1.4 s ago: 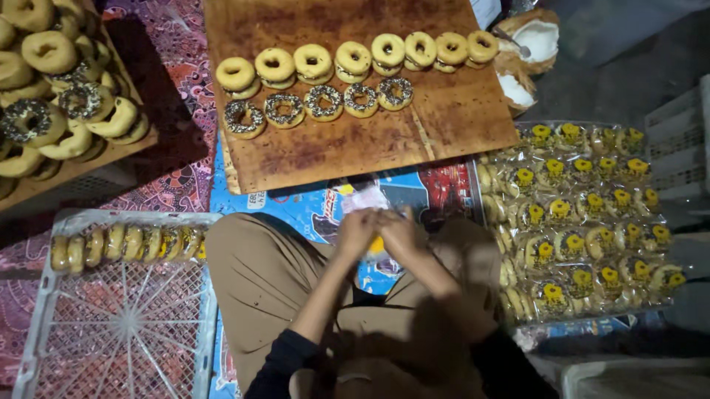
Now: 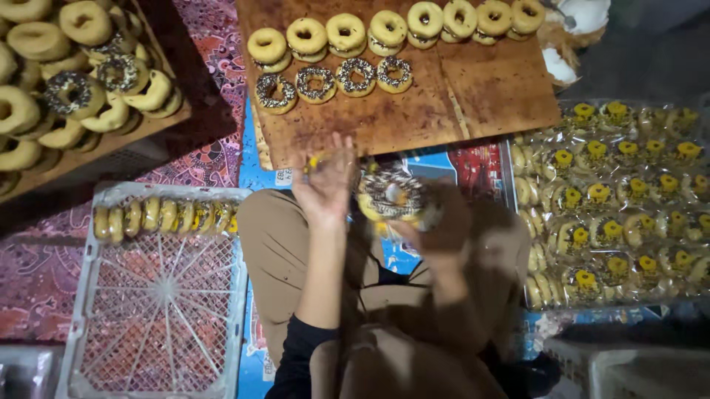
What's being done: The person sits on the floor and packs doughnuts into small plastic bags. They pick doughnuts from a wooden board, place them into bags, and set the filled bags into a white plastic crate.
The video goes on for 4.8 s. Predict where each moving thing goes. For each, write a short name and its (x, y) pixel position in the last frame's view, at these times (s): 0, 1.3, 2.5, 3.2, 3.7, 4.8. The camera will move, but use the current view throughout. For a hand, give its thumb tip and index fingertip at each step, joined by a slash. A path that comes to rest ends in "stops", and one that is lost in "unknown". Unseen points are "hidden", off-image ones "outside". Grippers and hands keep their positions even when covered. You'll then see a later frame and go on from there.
chocolate sprinkle doughnut: (390, 195) (330, 168) (368, 252) (351, 266) (349, 260) (309, 205)
clear bag with yellow logo: (324, 166) (320, 164) (370, 244) (352, 259) (350, 251) (309, 203)
left hand: (297, 157)/(310, 146) (339, 170)/(358, 147) (364, 222)/(365, 215) (351, 240)/(358, 227) (336, 243)/(339, 245) (282, 204)/(287, 208)
right hand: (391, 218)/(419, 178) (369, 200)/(393, 193) (378, 221)/(382, 203) (351, 235)/(357, 224) (383, 221)/(389, 207) (338, 203)/(337, 204)

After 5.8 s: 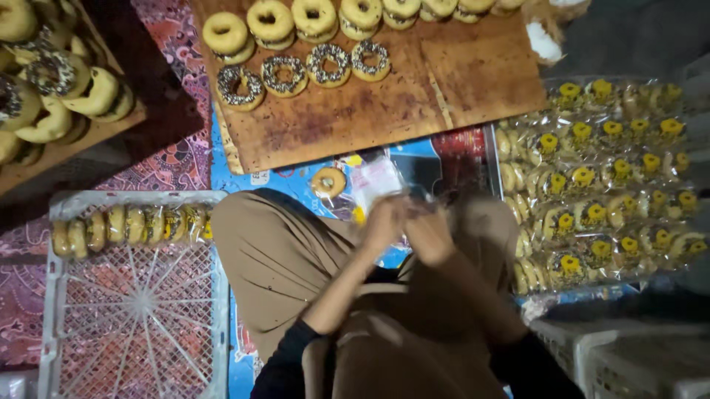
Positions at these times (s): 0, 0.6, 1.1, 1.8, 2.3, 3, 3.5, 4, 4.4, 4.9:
chocolate sprinkle doughnut: (369, 60) (372, 56) (377, 249) (419, 214) (370, 237) (319, 197) (367, 255) (355, 270) (307, 242) (312, 230)
clear bag with yellow logo: (402, 208) (249, 153) (265, 178) (256, 222) (306, 195) (300, 200) (365, 260) (354, 277) (305, 243) (309, 225)
left hand: (403, 208)/(410, 209) (215, 151)/(229, 136) (242, 177)/(272, 153) (230, 220)/(245, 205) (278, 191)/(295, 176) (324, 195)/(319, 149) (358, 216)/(365, 201) (351, 231)/(351, 235) (288, 204)/(301, 191) (280, 195)/(285, 183)
right hand: (407, 217)/(397, 208) (370, 82)/(392, 43) (390, 204)/(390, 192) (415, 210)/(422, 191) (375, 264)/(408, 191) (337, 225)/(365, 196) (364, 203)/(369, 184) (361, 229)/(355, 212) (402, 165)/(413, 138) (322, 214)/(322, 181)

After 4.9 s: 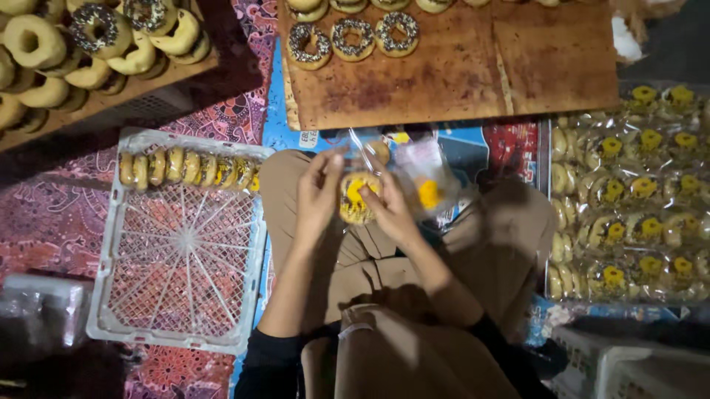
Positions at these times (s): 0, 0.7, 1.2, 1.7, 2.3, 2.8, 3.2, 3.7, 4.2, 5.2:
chocolate sprinkle doughnut: (359, 197) (320, 216) (376, 157) (363, 152) stops
chocolate sprinkle doughnut: (396, 33) (396, 33) (396, 33) (396, 33) (399, 46) (333, 125) (359, 151) (401, 228) (376, 234) (376, 233)
clear bag with yellow logo: (359, 191) (323, 215) (377, 156) (364, 152) stops
clear bag with yellow logo: hidden hidden (418, 193) (468, 173) (285, 118) (317, 115) (350, 136) (398, 208) (375, 216) (373, 219)
left hand: (333, 161)/(339, 151) (303, 220)/(296, 214) (388, 168)/(377, 140) (457, 221)/(459, 195) (259, 111)/(275, 105) (316, 118)/(337, 93) (347, 127)/(348, 107) (389, 186)/(391, 187) (368, 198)/(370, 199) (351, 207)/(350, 212)
right hand: (366, 187)/(371, 156) (353, 229)/(354, 232) (412, 186)/(414, 184) (444, 219)/(437, 205) (393, 84)/(413, 60) (357, 165)/(359, 126) (380, 179)/(371, 172) (392, 192)/(394, 171) (373, 201)/(376, 185) (418, 180)/(433, 168)

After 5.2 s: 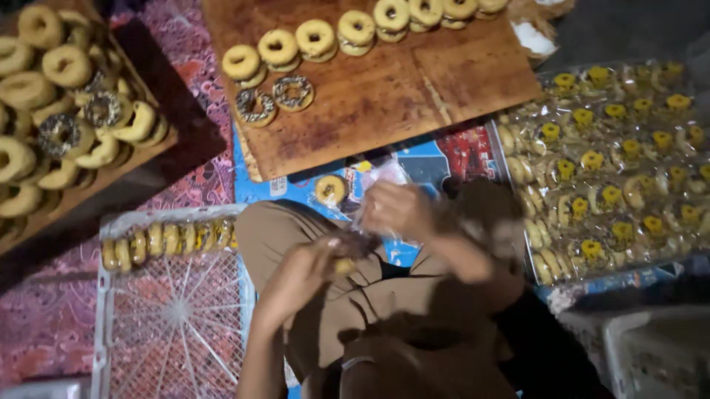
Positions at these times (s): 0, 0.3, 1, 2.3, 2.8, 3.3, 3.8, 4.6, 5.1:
chocolate sprinkle doughnut: hidden hidden hidden hidden (302, 300) (321, 282) (326, 285) (322, 280) (308, 286)
chocolate sprinkle doughnut: (330, 190) (330, 190) (330, 190) hidden (290, 288) (310, 270) (317, 271) (310, 268) (291, 276)
chocolate sprinkle doughnut: (343, 263) (310, 223) (335, 264) (333, 186) (277, 277) (298, 260) (304, 259) (299, 257) (277, 264)
clear bag with yellow logo: hidden hidden hidden hidden (300, 301) (319, 282) (324, 285) (320, 281) (306, 287)
clear bag with yellow logo: (330, 190) (330, 190) (330, 190) hidden (290, 288) (310, 270) (316, 271) (310, 268) (290, 276)
clear bag with yellow logo: (348, 250) (311, 221) (331, 257) (329, 185) (265, 282) (288, 262) (295, 260) (292, 258) (271, 267)
left hand: (325, 245)/(327, 249) (300, 236)/(298, 219) (306, 237)/(322, 235) (352, 179)/(327, 165) (337, 304)/(270, 251) (99, 267)/(78, 276) (114, 251)/(109, 248) (155, 254)/(141, 257) (331, 302)/(268, 246)
right hand: (380, 204)/(390, 191) (342, 225)/(354, 197) (337, 239)/(332, 231) (336, 190)/(354, 184) (310, 306)/(296, 253) (324, 295)/(312, 252) (333, 291)/(321, 255) (330, 279)/(319, 253) (317, 266)/(309, 238)

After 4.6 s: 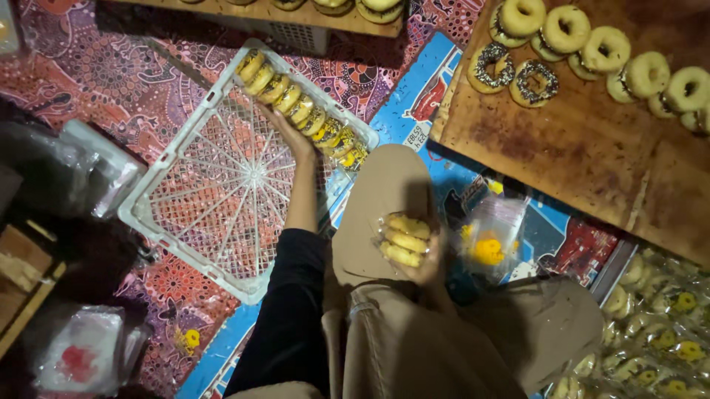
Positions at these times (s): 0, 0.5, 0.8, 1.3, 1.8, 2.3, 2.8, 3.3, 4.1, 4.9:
chocolate sprinkle doughnut: (401, 255) (400, 256) (389, 260) (368, 237) (347, 214) (326, 190) stops
chocolate sprinkle doughnut: (405, 241) (404, 239) (390, 244) (342, 205) (303, 174) (311, 177) stops
chocolate sprinkle doughnut: (408, 226) (407, 222) (392, 228) (299, 158) (286, 162) (295, 162) stops
golden doughnut with sprinkles on one side: hidden hidden hidden hidden hidden hidden hidden outside (587, 264) (547, 308)
clear bag with yellow logo: (401, 255) (400, 256) (389, 260) (368, 238) (347, 215) (325, 192) stops
clear bag with yellow logo: (405, 241) (404, 239) (390, 244) (342, 205) (303, 174) (311, 177) stops
clear bag with yellow logo: (408, 226) (407, 223) (392, 228) (299, 158) (287, 162) (294, 163) stops
clear bag with yellow logo: hidden hidden hidden hidden hidden (482, 243) (572, 280) (516, 185) (565, 233) (554, 303)
left hand: (272, 107)/(252, 95) (397, 280)/(388, 193) (402, 266)/(386, 209) (314, 168)/(275, 137) (316, 177)/(277, 152) (321, 188)/(287, 168) (536, 320)/(555, 305) (481, 154)/(484, 155) (533, 193)/(552, 179) (537, 264)/(536, 254)
right hand: (395, 252)/(404, 224) (401, 238)/(410, 207) (382, 255)/(402, 201) (438, 256)/(460, 225) (448, 260)/(463, 238) (472, 223)/(474, 225) (522, 307)/(531, 282) outside (546, 274)/(596, 277) (564, 275)/(571, 262)

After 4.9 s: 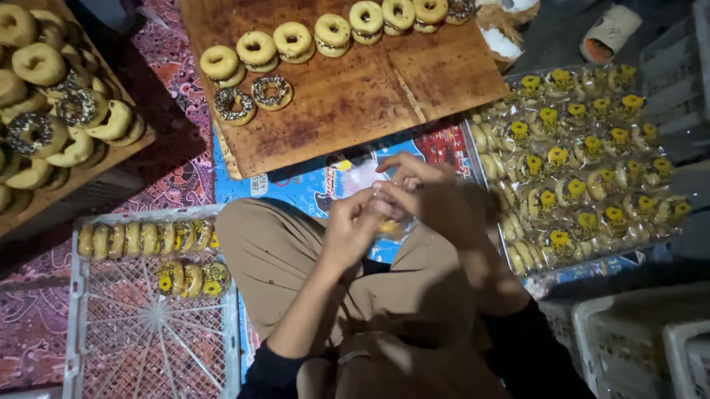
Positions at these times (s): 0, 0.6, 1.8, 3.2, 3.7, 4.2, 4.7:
chocolate sprinkle doughnut: (271, 92) (271, 92) (271, 92) (274, 97) (288, 176) (301, 211) (331, 247)
golden doughnut with sprinkles on one side: (389, 225) (373, 244) (282, 235) (310, 184) stops
clear bag with yellow logo: (389, 217) (374, 239) (284, 234) (309, 184) stops
clear bag with yellow logo: hidden hidden (370, 206) (216, 196) (289, 183) (311, 207) (339, 241)
left hand: (378, 199)/(379, 192) (368, 218)/(367, 217) (261, 234)/(261, 236) (190, 207)/(200, 193) (257, 186)/(272, 163) (270, 185)/(277, 175) (329, 216)/(323, 227)
right hand: (386, 192)/(387, 180) (377, 212)/(370, 193) (308, 228)/(306, 228) (276, 126)/(295, 95) (305, 203)/(310, 162) (313, 204)/(310, 197) (332, 220)/(325, 205)

